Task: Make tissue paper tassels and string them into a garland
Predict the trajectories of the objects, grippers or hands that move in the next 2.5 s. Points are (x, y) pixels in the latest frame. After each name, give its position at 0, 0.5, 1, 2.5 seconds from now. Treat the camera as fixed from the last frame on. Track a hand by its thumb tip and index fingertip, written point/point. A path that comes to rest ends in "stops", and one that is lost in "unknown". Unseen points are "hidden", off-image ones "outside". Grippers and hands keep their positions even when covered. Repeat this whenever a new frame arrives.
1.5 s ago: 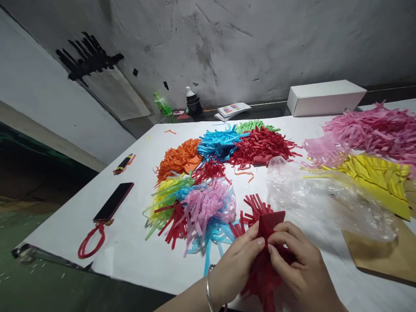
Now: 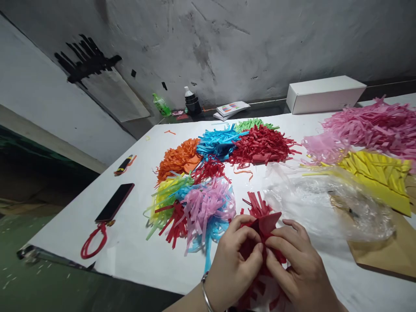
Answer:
right hand: (272, 246)/(263, 250) (271, 247)/(264, 253) (271, 250)/(265, 257) (276, 252)/(271, 263)

